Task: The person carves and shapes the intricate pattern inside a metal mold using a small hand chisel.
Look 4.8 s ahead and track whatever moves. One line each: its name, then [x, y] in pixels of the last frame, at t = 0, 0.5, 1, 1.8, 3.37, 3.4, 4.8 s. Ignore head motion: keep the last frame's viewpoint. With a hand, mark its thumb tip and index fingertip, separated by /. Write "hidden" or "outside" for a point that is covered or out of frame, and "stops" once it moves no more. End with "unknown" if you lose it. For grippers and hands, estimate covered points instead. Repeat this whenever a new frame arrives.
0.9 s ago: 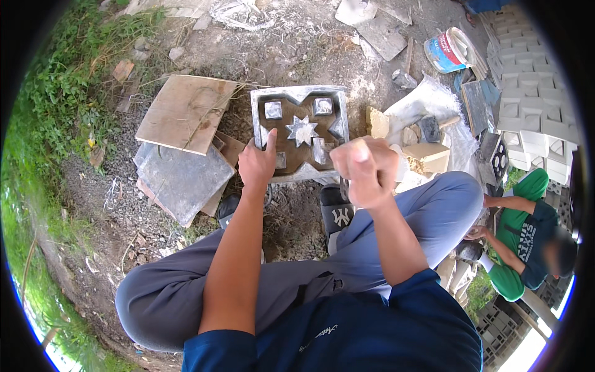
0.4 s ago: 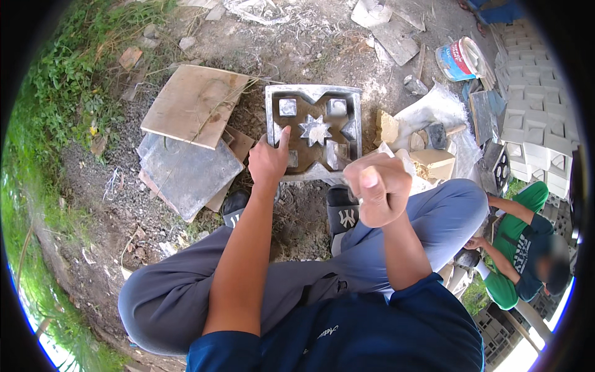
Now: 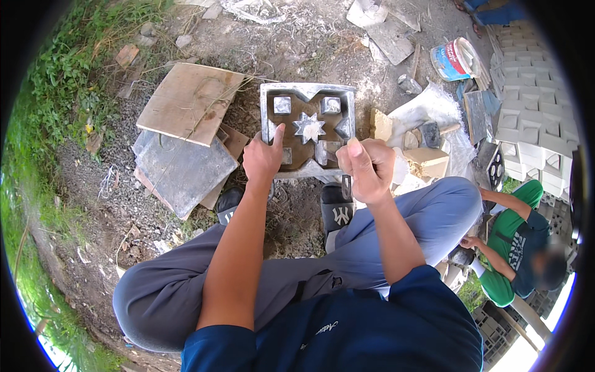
small metal hand chisel: [335, 156] [340, 157] [336, 160] [323, 154] [312, 152] [311, 151] [303, 172]
right hand: [353, 143]/[363, 174] [358, 158]/[367, 181] [351, 164]/[366, 181] [356, 143]/[357, 177] [344, 117]/[347, 161] [346, 118]/[348, 163] [334, 152]/[350, 190]

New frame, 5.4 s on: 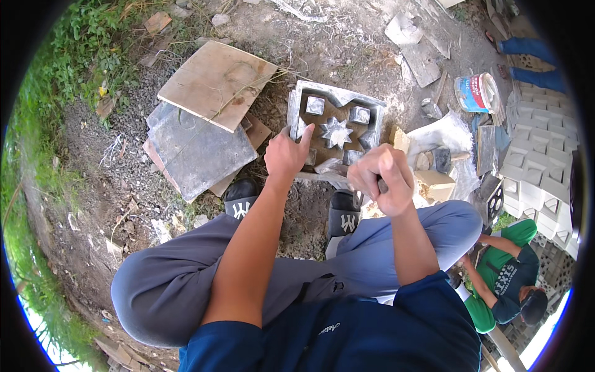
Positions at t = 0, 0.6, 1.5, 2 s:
right hand: [387, 157]/[380, 199] [375, 164]/[376, 194] [369, 190]/[377, 200] [374, 177]/[364, 190]

